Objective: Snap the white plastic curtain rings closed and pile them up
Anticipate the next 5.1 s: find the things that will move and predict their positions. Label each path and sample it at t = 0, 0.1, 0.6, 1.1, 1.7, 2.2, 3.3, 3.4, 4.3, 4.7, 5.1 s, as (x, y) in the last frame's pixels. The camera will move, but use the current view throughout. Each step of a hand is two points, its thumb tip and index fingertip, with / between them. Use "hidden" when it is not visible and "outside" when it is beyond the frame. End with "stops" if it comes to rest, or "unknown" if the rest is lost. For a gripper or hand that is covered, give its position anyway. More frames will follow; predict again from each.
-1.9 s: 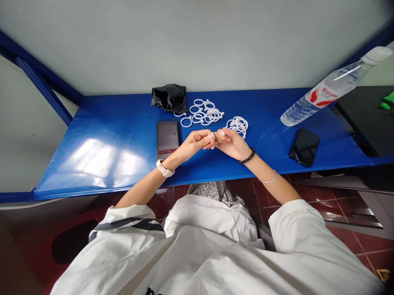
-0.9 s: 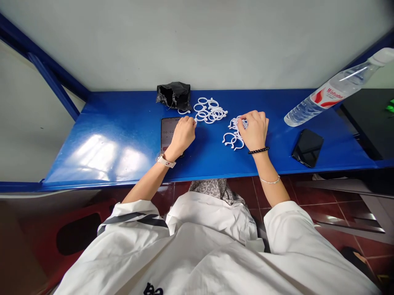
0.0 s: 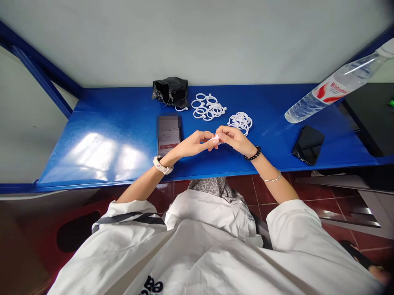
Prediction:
white plastic curtain ring: (216, 138) (217, 138) (218, 138) (215, 131) (244, 117) hidden hidden hidden hidden hidden hidden
white plastic curtain ring: hidden hidden hidden hidden hidden hidden (212, 132) (214, 132) (216, 139) (216, 134) (224, 122)
left hand: (223, 141)/(216, 150) (224, 140)/(216, 150) (222, 133)/(207, 149) (214, 123)/(202, 140) (198, 120)/(204, 122) (195, 120)/(201, 123) (215, 130)/(210, 137) (216, 132)/(212, 137) (222, 140)/(210, 148) (216, 131)/(204, 142) (208, 121)/(211, 125)
right hand: (218, 134)/(217, 142) (217, 134)/(218, 142) (215, 132)/(224, 141) (226, 123)/(221, 135) (244, 116)/(240, 116) (225, 119)/(218, 113) (212, 125)/(212, 122) (211, 126)/(212, 127) (210, 133)/(218, 142) (216, 120)/(230, 134) (221, 119)/(223, 128)

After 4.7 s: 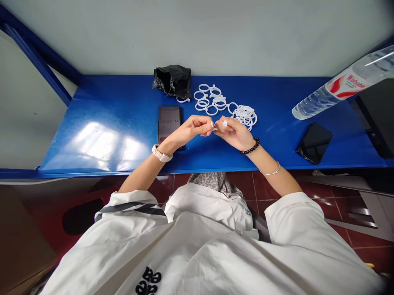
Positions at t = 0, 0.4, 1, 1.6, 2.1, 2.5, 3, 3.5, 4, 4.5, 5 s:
white plastic curtain ring: (219, 127) (227, 116) (251, 109) hidden hidden hidden hidden hidden hidden hidden hidden
white plastic curtain ring: (212, 111) (212, 111) (212, 111) (217, 122) (209, 124) (212, 127) (213, 130) (213, 133) (216, 124) (249, 110) (248, 111)
white plastic curtain ring: (201, 107) (201, 107) (201, 107) (201, 107) (201, 107) (201, 107) (201, 107) (201, 107) (201, 107) (201, 110) (208, 121)
left hand: (218, 124)/(205, 136) (211, 113)/(214, 117) (200, 117)/(206, 117) (200, 118)/(205, 118) (210, 122)/(208, 128) (219, 130)/(213, 131) (219, 134)/(207, 138) (220, 136)/(206, 139) (218, 121)/(211, 128) (199, 123)/(206, 114) (206, 125)/(207, 127)
right hand: (218, 112)/(233, 128) (224, 112)/(226, 121) (245, 102)/(242, 105) (221, 125)/(217, 127) (213, 130)/(211, 132) (210, 125)/(211, 124) (212, 130)/(214, 132) (215, 131)/(215, 133) (219, 119)/(219, 124) (244, 103)/(243, 109) (240, 105)/(241, 111)

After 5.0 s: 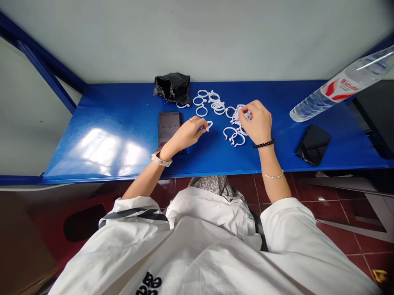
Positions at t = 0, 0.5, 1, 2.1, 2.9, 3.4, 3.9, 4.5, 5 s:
white plastic curtain ring: (207, 125) (213, 132) (213, 138) (216, 127) (235, 126) (239, 124) hidden hidden hidden
white plastic curtain ring: (201, 111) (201, 111) (201, 111) (201, 111) (200, 116) (201, 123) (212, 125) (211, 133) (215, 133)
left hand: (205, 129)/(207, 131) (217, 133)/(214, 135) (216, 140)/(212, 141) (213, 118)/(208, 127) (201, 128)/(206, 119) (200, 125)/(201, 130) (216, 128)/(210, 130) (219, 131)/(208, 139) (215, 131)/(211, 139)
right hand: (238, 109)/(239, 115) (213, 131)/(215, 137) (215, 136)/(216, 143) (218, 118)/(224, 129) (231, 123)/(229, 127) (236, 122)/(236, 128) (217, 128)/(212, 121) (210, 130)/(213, 134) (218, 130)/(220, 135)

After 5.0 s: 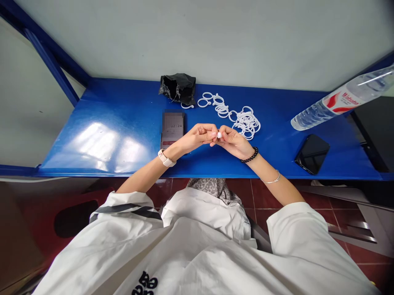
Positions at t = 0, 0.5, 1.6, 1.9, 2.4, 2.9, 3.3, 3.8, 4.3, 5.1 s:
white plastic curtain ring: (219, 136) (220, 132) (219, 146) stops
white plastic curtain ring: (233, 116) (233, 116) (236, 116) (240, 110) (216, 133) (213, 134) (218, 134) (219, 136) (220, 136) (221, 141)
left hand: (220, 134)/(215, 141) (218, 123)/(208, 133) (220, 140)/(222, 141) (215, 130)/(218, 131) (213, 131)/(213, 136) (220, 136)/(211, 141) (223, 133)/(218, 142) (222, 133)/(217, 145) (224, 133)/(216, 145) (222, 139)/(216, 149)
right hand: (223, 133)/(224, 138) (224, 124)/(229, 134) (232, 113)/(233, 119) (245, 105)/(245, 111) (218, 128)/(217, 133) (216, 132)/(216, 139) (221, 128)/(222, 138) (224, 131)/(225, 139) (221, 130)/(220, 141) (223, 136)/(222, 143)

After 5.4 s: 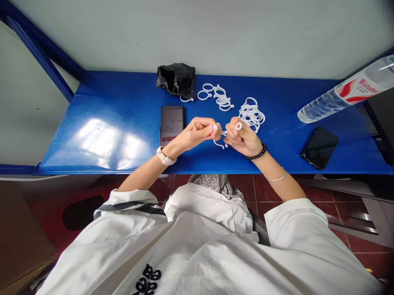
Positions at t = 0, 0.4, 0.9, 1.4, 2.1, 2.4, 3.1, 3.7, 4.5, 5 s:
white plastic curtain ring: (227, 131) (227, 121) (227, 132) (224, 130) (224, 130) (224, 130) hidden hidden hidden hidden
white plastic curtain ring: hidden hidden hidden (224, 102) (225, 102) (219, 103) (216, 122) (216, 127) (219, 124) (219, 125)
left hand: (219, 126)/(209, 139) (218, 115)/(220, 119) (203, 113)/(207, 115) (211, 125)/(218, 130) (213, 128)/(220, 133) (213, 127)/(219, 132) (219, 116)/(214, 123) (225, 120)/(212, 133) (224, 120)/(212, 130) (222, 124)/(212, 131)
right hand: (235, 125)/(236, 134) (227, 115)/(227, 126) (223, 131)/(228, 135) (229, 108)/(227, 110) (228, 105)/(225, 107) (220, 103)/(219, 104) (215, 123)/(215, 116) (213, 127)/(218, 130) (221, 121)/(223, 128) (222, 123)/(224, 131)

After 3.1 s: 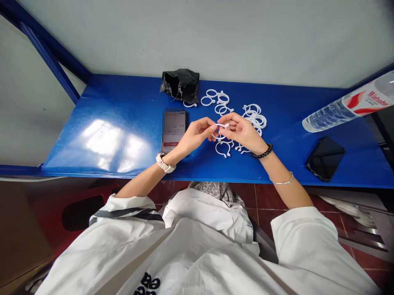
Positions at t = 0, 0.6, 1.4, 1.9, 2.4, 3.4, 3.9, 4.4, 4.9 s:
white plastic curtain ring: (220, 130) (219, 135) (222, 133) (223, 135) (222, 130) (230, 137) (230, 137) hidden hidden
white plastic curtain ring: (225, 111) (225, 111) (225, 111) (225, 111) (225, 111) (225, 111) (225, 113) (220, 123) (213, 129)
left hand: (223, 125)/(217, 131) (228, 129)/(215, 141) (228, 131)/(215, 139) (226, 135)/(215, 140) (221, 118)/(210, 132) (210, 126)/(215, 124) (210, 128)/(215, 126) (210, 128)/(214, 126) (212, 120)/(212, 128)
right hand: (219, 131)/(219, 124) (216, 136)/(221, 138) (225, 131)/(226, 136) (226, 132)/(228, 139) (226, 116)/(232, 131) (231, 119)/(225, 118) (227, 121)/(222, 118) (218, 127)/(216, 127) (217, 131)/(215, 136)

